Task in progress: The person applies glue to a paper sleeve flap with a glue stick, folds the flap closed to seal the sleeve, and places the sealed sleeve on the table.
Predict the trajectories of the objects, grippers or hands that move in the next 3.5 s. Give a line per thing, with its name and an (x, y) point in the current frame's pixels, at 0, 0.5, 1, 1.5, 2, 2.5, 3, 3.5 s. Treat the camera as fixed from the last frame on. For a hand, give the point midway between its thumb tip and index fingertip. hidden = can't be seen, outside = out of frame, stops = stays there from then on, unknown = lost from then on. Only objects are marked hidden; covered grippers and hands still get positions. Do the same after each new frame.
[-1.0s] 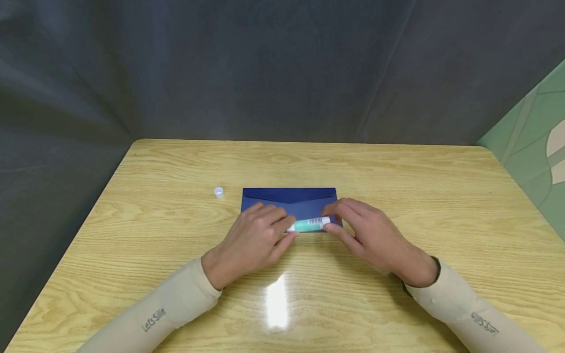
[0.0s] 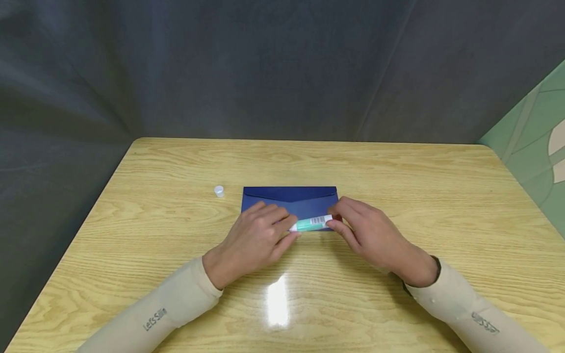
small white glue cap: (219, 190) (219, 190) (219, 190) (219, 190) (220, 191) (220, 192) (220, 193) (232, 187)
left hand: (303, 228) (303, 229) (303, 227) (309, 231) (256, 188) (231, 200) (225, 199) (242, 189)
right hand: (334, 223) (332, 223) (335, 224) (324, 231) stops

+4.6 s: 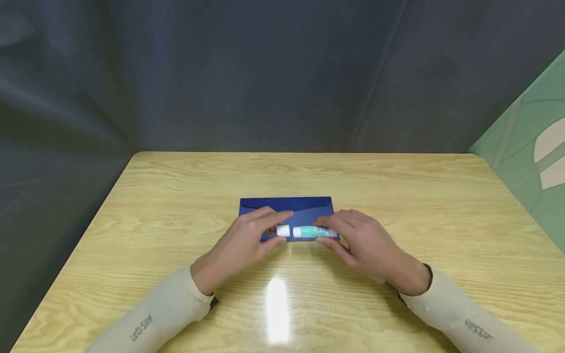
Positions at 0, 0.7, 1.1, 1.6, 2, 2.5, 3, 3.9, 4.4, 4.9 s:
small white glue cap: (283, 230) (290, 234) (292, 233) (293, 234) (293, 233) (295, 234) (295, 235) (297, 242) (296, 242) (290, 236)
left hand: (296, 228) (302, 230) (303, 232) (302, 235) (302, 238) (304, 237) (303, 237) (306, 243) (307, 243) (299, 237)

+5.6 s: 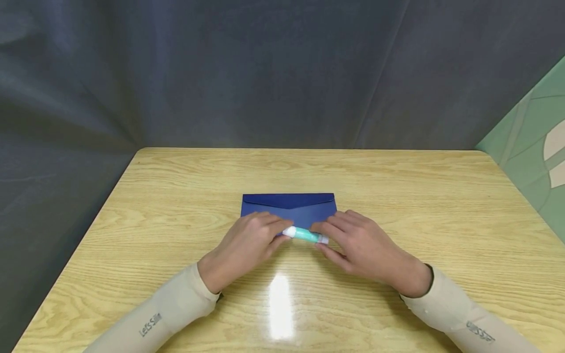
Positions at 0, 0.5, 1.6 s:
green and white glue stick: (308, 235) (333, 207) (349, 210)
small white glue cap: (290, 231) (319, 199) (345, 200)
left hand: (298, 231) (291, 232) (289, 241)
right hand: (320, 239) (346, 213) (359, 222)

